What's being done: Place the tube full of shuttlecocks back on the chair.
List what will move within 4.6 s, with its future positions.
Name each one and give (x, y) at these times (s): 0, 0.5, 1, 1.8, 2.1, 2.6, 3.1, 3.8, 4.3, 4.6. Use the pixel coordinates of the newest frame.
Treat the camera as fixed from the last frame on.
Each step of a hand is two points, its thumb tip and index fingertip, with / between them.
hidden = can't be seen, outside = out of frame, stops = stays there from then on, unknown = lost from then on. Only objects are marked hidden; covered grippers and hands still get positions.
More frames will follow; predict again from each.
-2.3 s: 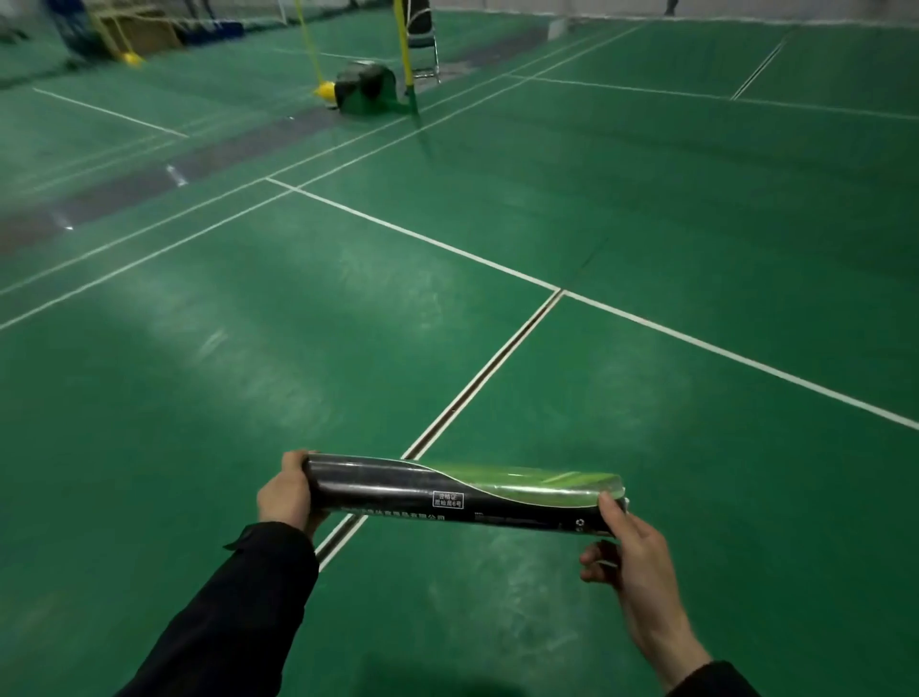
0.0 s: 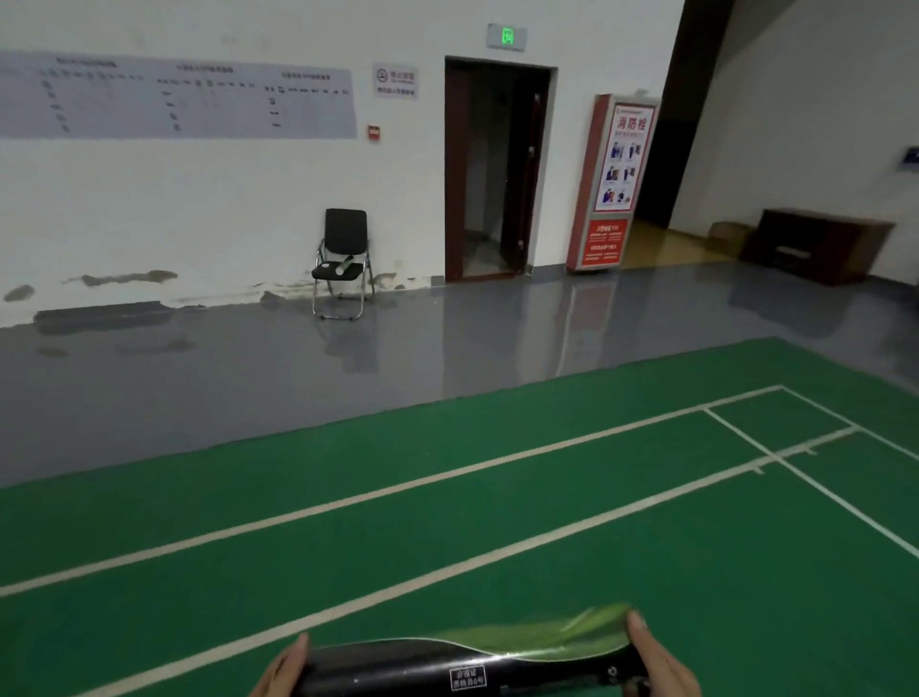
black and green shuttlecock tube: hidden hidden (375, 342) (340, 265) (328, 256) (315, 233) (291, 222) (290, 243) stops

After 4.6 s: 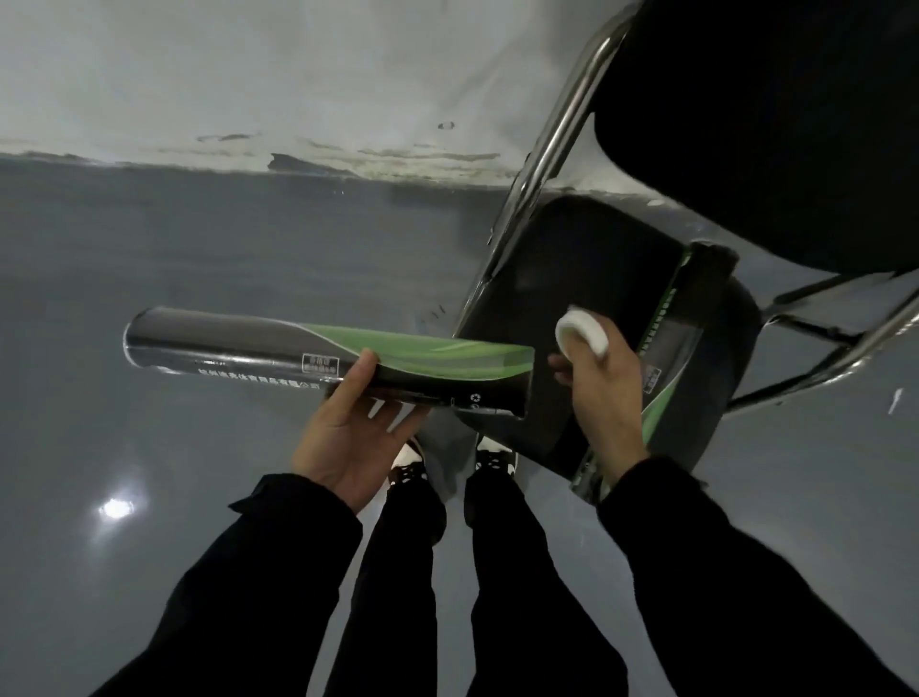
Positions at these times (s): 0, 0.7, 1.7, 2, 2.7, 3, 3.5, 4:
black and green shuttlecock tube: (330, 361) hidden hidden hidden outside outside outside (814, 469)

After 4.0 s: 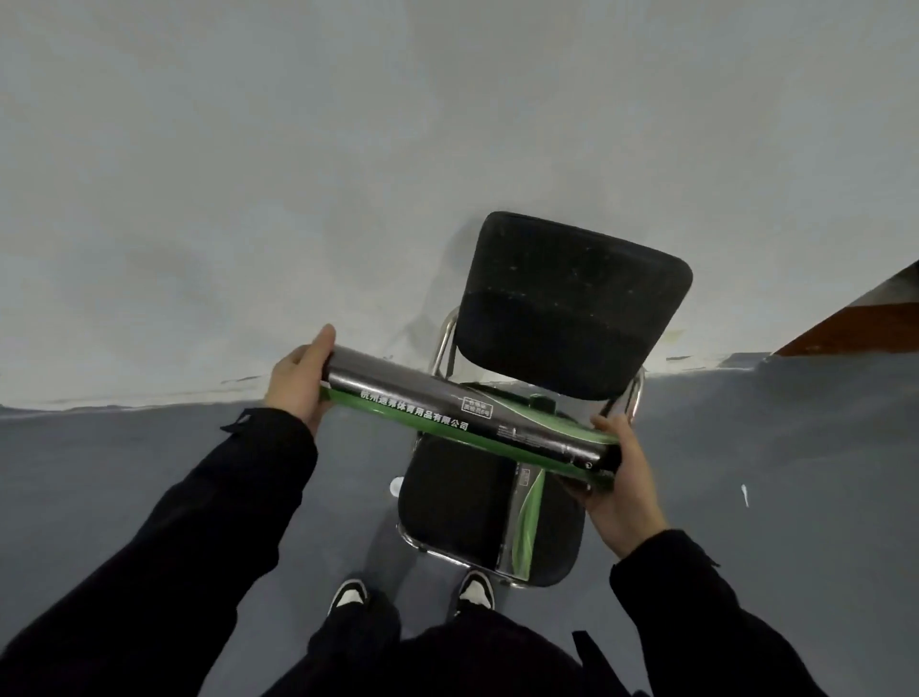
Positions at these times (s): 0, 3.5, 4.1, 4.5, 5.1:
black and green shuttlecock tube: (471, 414) (450, 522) (480, 466) (486, 471) (449, 460)
white round tube cap: (396, 487) (323, 399) hidden hidden hidden
left hand: (334, 330)/(339, 352) (298, 380)/(320, 370) (345, 318)/(385, 295) (374, 329)/(403, 306) (341, 330)/(350, 376)
right hand: (604, 417)/(580, 422) (530, 604)/(548, 605) (610, 575)/(603, 548) (609, 572)/(586, 563) (564, 533)/(556, 537)

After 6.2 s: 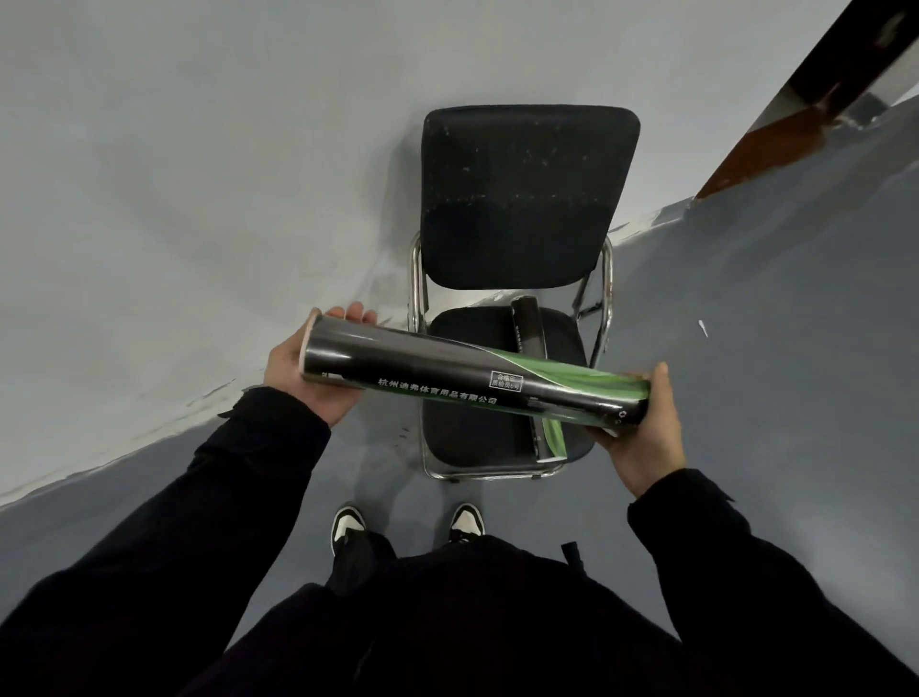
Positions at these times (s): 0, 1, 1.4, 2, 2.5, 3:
black and green shuttlecock tube: (477, 375) (485, 389) (478, 387) (502, 390) (475, 363) (479, 370)
left hand: (324, 321)/(346, 316) (326, 333)/(346, 359) (392, 350)/(409, 365) (495, 385)/(477, 390) (442, 402)/(441, 407) (463, 417)/(461, 422)
right hand: (654, 365)/(615, 381) (651, 353)/(611, 366) (612, 393)/(593, 408) (522, 454)/(529, 460) (472, 423)/(498, 428) (481, 440)/(509, 444)

